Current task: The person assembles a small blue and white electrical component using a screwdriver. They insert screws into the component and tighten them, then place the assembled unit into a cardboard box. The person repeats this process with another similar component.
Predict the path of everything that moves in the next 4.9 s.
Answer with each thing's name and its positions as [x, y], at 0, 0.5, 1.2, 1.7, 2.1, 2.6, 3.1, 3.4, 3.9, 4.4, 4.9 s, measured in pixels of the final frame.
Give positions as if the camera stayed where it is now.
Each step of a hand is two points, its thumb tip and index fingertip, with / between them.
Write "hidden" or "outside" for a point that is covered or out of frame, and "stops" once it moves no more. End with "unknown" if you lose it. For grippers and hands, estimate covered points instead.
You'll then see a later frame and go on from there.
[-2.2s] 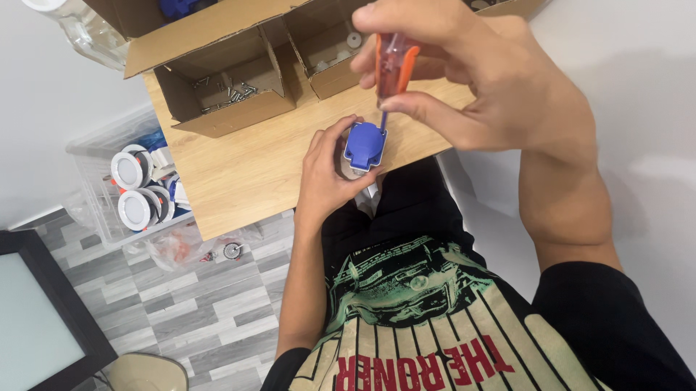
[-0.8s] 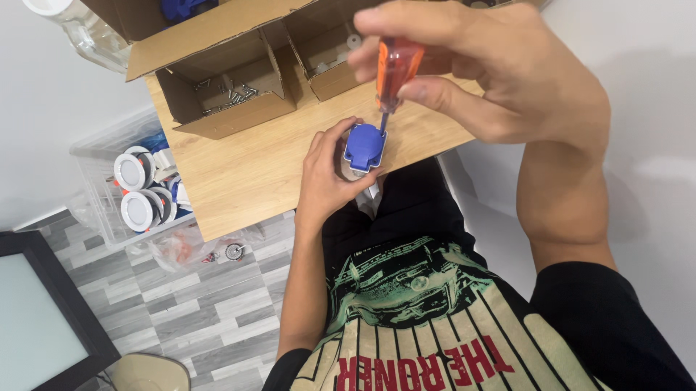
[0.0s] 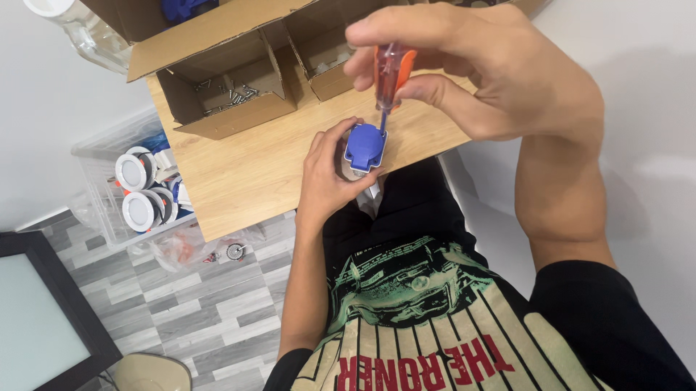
orange-handled screwdriver: [389, 78] [390, 65] [382, 69] [382, 65] [419, 72] [342, 46] [260, 51] [261, 47] [384, 83] [417, 146] [438, 151]
blue and white electrical socket: [364, 148] [365, 148] [363, 149] [363, 148] [367, 150] [366, 147] [346, 134] [345, 133] stops
small metal screw: hidden hidden hidden hidden hidden hidden hidden hidden [243, 93] [291, 175] [318, 189]
left hand: [383, 169]/[357, 121] [384, 169]/[357, 122] [383, 171]/[356, 123] [380, 166]/[358, 121] [385, 168]/[361, 125] [383, 165]/[359, 122] [358, 153]/[332, 114] [363, 150]/[332, 114] [289, 151]/[274, 131] [298, 180]/[291, 173] [326, 198]/[318, 189]
right hand: [402, 74]/[360, 36] [355, 93]/[360, 13] [352, 99]/[364, 20] [370, 71]/[383, 5] [408, 68]/outside [362, 54]/outside [277, 61]/[276, 40] [277, 60]/[279, 36] [411, 82]/[443, 63] [452, 144]/[475, 125] [467, 149]/[488, 128]

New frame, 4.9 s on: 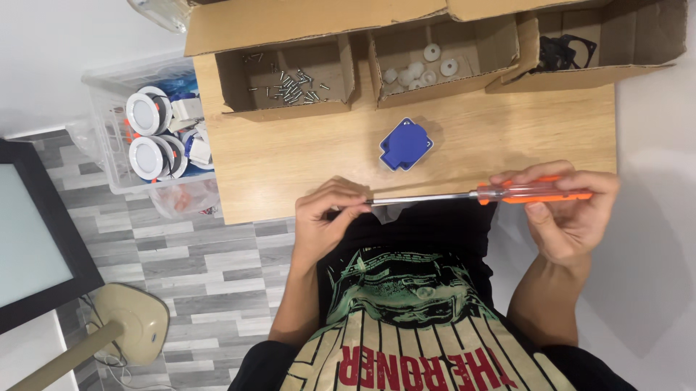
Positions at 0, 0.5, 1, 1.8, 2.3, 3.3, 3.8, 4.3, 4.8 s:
orange-handled screwdriver: [500, 194] [544, 193] [589, 164] [531, 150] [501, 153] [467, 167] [477, 166] [470, 166] [466, 188]
small metal screw: [367, 202] [411, 217] [428, 170] [423, 166] [434, 162] stops
left hand: [370, 210]/[366, 201] [410, 190]/[409, 157] [412, 170]/[410, 131] [426, 178]/[401, 136] stops
right hand: [532, 202]/[562, 188] [572, 198]/[643, 166] [624, 171]/[643, 134] [509, 159]/[531, 121] [478, 172]/[517, 109] [480, 183]/[483, 166] [424, 166]/[463, 166] [461, 182]/[434, 161] [423, 198]/[451, 162]

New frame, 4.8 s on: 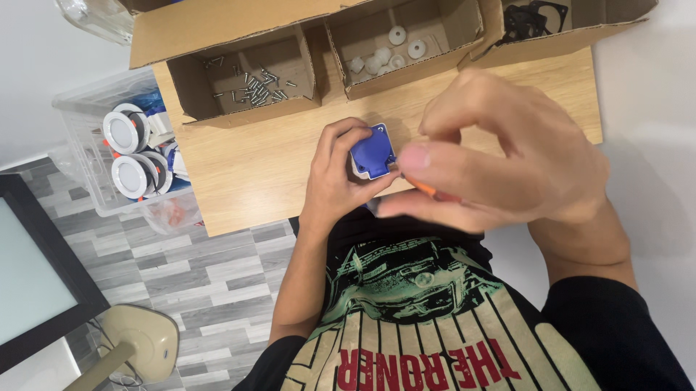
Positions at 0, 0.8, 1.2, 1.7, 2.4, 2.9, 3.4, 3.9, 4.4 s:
orange-handled screwdriver: [426, 182] [429, 155] [424, 162] [424, 146] [420, 131] [424, 155] [421, 153] [421, 167] [423, 178]
right hand: [386, 196]/[405, 158] [364, 157]/[408, 116] [373, 187]/[404, 126] [376, 167]/[406, 112] [399, 161]/[411, 96] [406, 179]/[399, 132] [390, 177]/[395, 122] [425, 179]/[391, 142] [376, 201]/[384, 151]

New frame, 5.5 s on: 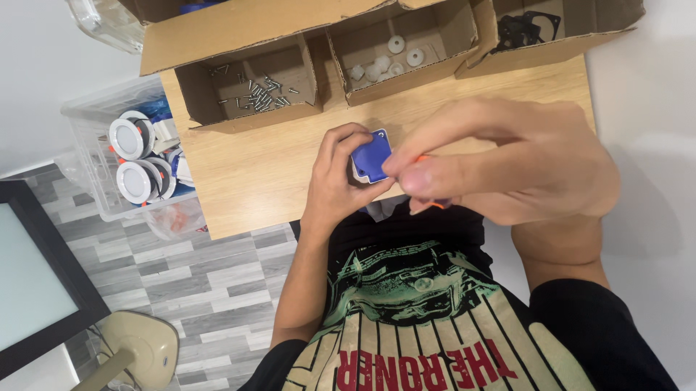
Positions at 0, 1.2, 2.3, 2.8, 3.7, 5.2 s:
orange-handled screwdriver: [422, 187] [486, 157] [319, 74] [391, 76] [452, 179] [369, 229]
small metal screw: hidden hidden hidden [241, 69] [310, 187] hidden
left hand: [397, 174]/[369, 137] [401, 179]/[367, 142] [402, 176]/[368, 136] [377, 173]/[348, 135] [320, 189]/[310, 184] [389, 242]/[365, 200]
right hand: [412, 177]/[406, 171] [464, 202]/[433, 131] [328, 86]/[333, 58] [421, 88]/[456, 60] [492, 183]/[517, 161] [362, 247]/[352, 207]

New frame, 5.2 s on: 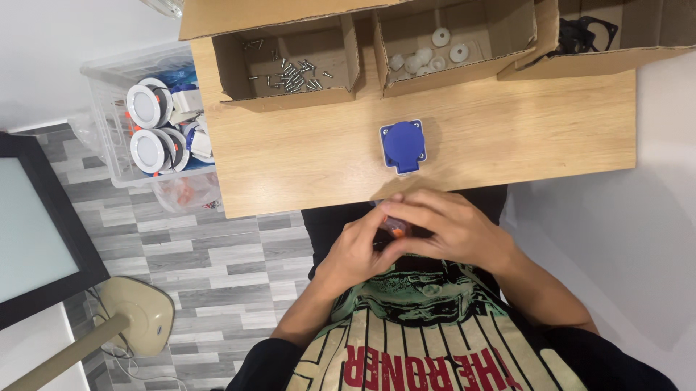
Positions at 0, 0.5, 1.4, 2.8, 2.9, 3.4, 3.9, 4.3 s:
orange-handled screwdriver: [396, 227] [283, 244] [350, 192] [370, 187] [370, 183] [363, 178] [365, 191] [361, 175]
small metal screw: hidden hidden [393, 163] [406, 160] [409, 161] [404, 161] [394, 164] hidden
left hand: [413, 242]/[394, 197] [314, 252]/[245, 237] [384, 199]/[355, 172] [386, 191]/[363, 187] [374, 184]/[363, 186] [387, 194]/[349, 176] [396, 197]/[362, 180] [364, 172]/[368, 173]
right hand: [387, 244]/[384, 203] [399, 181]/[400, 118] stops

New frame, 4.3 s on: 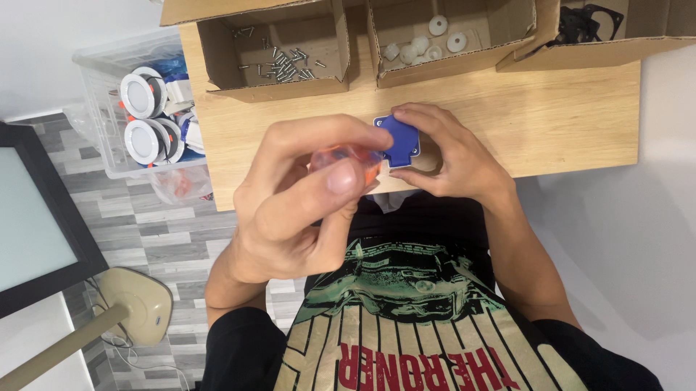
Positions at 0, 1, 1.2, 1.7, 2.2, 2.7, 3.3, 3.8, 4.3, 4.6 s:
orange-handled screwdriver: [350, 168] [366, 172] [382, 195] [387, 194] [392, 186] [395, 175] [392, 161] [396, 183] [398, 188] [396, 194]
left hand: [356, 166]/[354, 166] [402, 177]/[376, 175] [376, 166]/[378, 161] [386, 159]/[389, 164] [375, 171]/[388, 167] [381, 156]/[386, 159] [365, 160]/[385, 153] [394, 166]/[385, 161] [397, 168]/[389, 166] [397, 185]/[384, 171]

